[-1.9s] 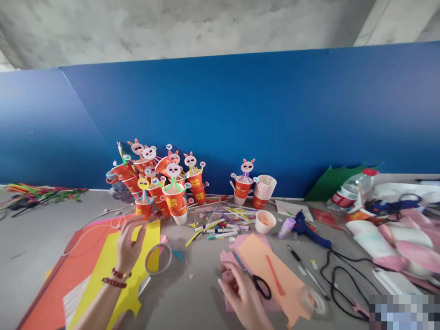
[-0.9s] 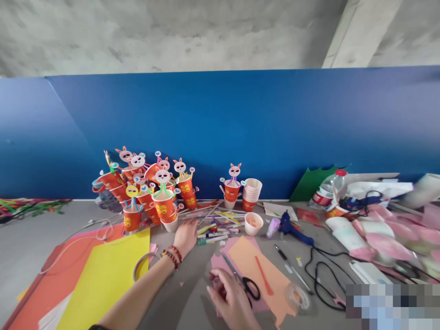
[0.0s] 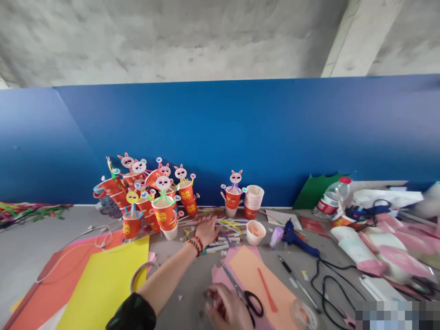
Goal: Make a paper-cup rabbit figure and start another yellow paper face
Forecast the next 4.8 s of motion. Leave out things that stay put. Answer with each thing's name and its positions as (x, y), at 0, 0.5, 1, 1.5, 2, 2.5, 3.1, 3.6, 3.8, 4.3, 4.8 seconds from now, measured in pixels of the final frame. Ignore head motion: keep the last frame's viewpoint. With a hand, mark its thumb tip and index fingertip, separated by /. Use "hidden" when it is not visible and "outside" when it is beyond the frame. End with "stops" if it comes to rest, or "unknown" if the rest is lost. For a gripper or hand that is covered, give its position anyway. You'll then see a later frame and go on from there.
left hand: (220, 225)/(218, 217) (222, 216)/(219, 209) (220, 216)/(218, 210) (221, 220)/(218, 214) (219, 227)/(215, 220) (223, 254)/(222, 223) (217, 235)/(219, 221) (222, 253)/(224, 255) (212, 255)/(214, 256) (194, 278)/(204, 276) (204, 261)/(208, 256)

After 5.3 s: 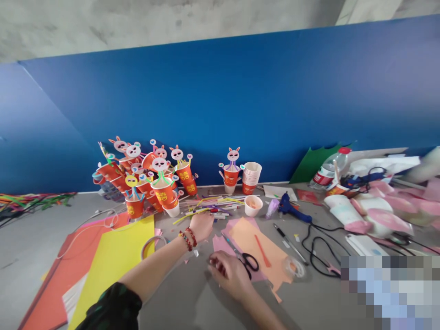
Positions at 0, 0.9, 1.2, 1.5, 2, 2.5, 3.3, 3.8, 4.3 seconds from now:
bunch of blue, yellow and white scraps: hidden (198, 256) (193, 253) (186, 250) (181, 261) (182, 262) hidden hidden hidden
left hand: (215, 227)/(214, 219) (207, 241)/(210, 231) (190, 243)/(191, 247) (170, 239)/(174, 237) (174, 243)/(176, 246) (173, 251)/(183, 249) outside (196, 306)/(202, 263) outside
right hand: (212, 268)/(209, 264) (218, 229)/(211, 224) (217, 228)/(212, 226) (208, 235)/(203, 231) (195, 260)/(195, 244) (191, 281)/(189, 259) (211, 268)/(204, 253) (228, 271)/(219, 254) outside

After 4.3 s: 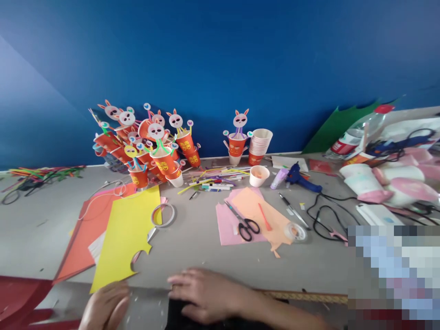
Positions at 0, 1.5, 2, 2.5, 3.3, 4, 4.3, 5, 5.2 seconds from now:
bunch of peach paper scraps: (276, 252) hidden hidden (275, 252) (260, 260) (214, 256) (208, 256) hidden hidden
left hand: (126, 296)/(134, 304) (236, 230)/(238, 235) (248, 237)/(244, 237) (245, 231)/(245, 235) (208, 250)/(212, 256) (267, 322)/(267, 261) (248, 322)/(250, 259) (142, 297)/(149, 282) (185, 247)/(190, 227)
right hand: (183, 311)/(171, 295) (262, 234)/(253, 224) (254, 233)/(248, 231) (283, 249)/(274, 248) (270, 277)/(263, 257) (270, 268)/(269, 244) (268, 267)/(268, 244) (265, 265)/(265, 243) (264, 267)/(266, 245)

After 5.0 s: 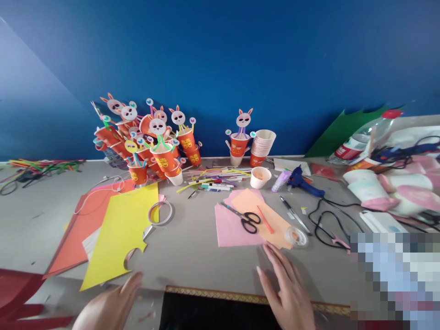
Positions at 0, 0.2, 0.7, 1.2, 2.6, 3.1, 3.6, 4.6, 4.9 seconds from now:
yellow paper sheet: (122, 231) (122, 231) (122, 231) (122, 231) (122, 231) (122, 231) (122, 231) (127, 223) hidden
white tape roll: (160, 213) (160, 213) (160, 213) (160, 213) (160, 213) (161, 212) (171, 209) stops
left hand: (134, 295)/(142, 280) (181, 245)/(188, 226) (184, 275)/(182, 239) (148, 259)/(156, 249) (140, 292)/(139, 301) (160, 221)/(166, 216) (165, 219)/(171, 219) (134, 249)/(137, 231) unknown
right hand: (263, 268)/(264, 246) (262, 271)/(265, 248) (261, 270)/(264, 249) (264, 260)/(259, 243) (248, 225)/(242, 219) (251, 222)/(244, 218) (250, 221)/(245, 220) (250, 222)/(248, 219) (254, 221)/(249, 218)

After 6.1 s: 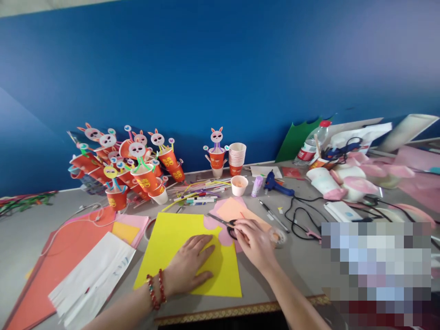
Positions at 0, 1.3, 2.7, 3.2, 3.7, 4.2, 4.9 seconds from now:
short white cup with orange paper pieces: (239, 185) (231, 186) (208, 232) (208, 233) (210, 233) (213, 233) (221, 233)
left hand: (210, 274)/(216, 250) (210, 269)/(215, 251) (209, 242)/(204, 227) (209, 242)/(206, 227) (207, 243)/(208, 227) (200, 245)/(203, 222) (189, 236)/(189, 217)
right hand: (238, 229)/(234, 233) (226, 189)/(227, 179) (225, 244)/(216, 211) (222, 246)/(216, 211) (211, 243)/(211, 211) (213, 241)/(208, 215) (216, 241)/(214, 216)

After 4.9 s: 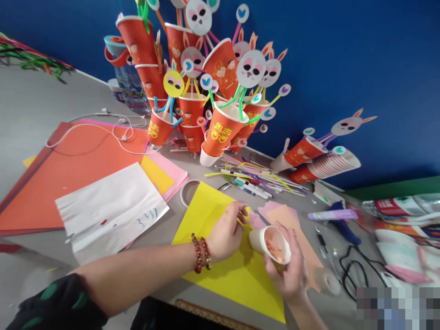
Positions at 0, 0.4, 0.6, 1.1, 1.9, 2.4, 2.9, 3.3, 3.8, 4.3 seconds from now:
short white cup with orange paper pieces: (271, 244) (272, 247) (273, 248) (275, 248) (273, 247) (281, 252) (278, 248) (280, 249) (276, 246) (278, 246)
black and clear pen: (325, 251) (325, 251) (325, 251) (325, 251) (325, 251) (325, 251) (325, 251) (325, 251) (323, 243) (345, 298)
left hand: (236, 228)/(250, 210) (238, 226)/(250, 208) (238, 226)/(251, 207) (239, 228)/(252, 208) (240, 233)/(258, 216) (265, 257)/(294, 257) (266, 257)/(281, 263) (268, 256)/(280, 266) (264, 251)/(276, 262) (267, 253)/(277, 262)
right hand: (267, 252)/(290, 231) (265, 253)/(282, 229) (266, 255)/(282, 230) (268, 253)/(281, 227) (267, 253)/(281, 229) (266, 259)/(288, 231) (271, 264)/(300, 234) (273, 269)/(300, 235) (340, 254)/(336, 256) (366, 302)/(343, 286)

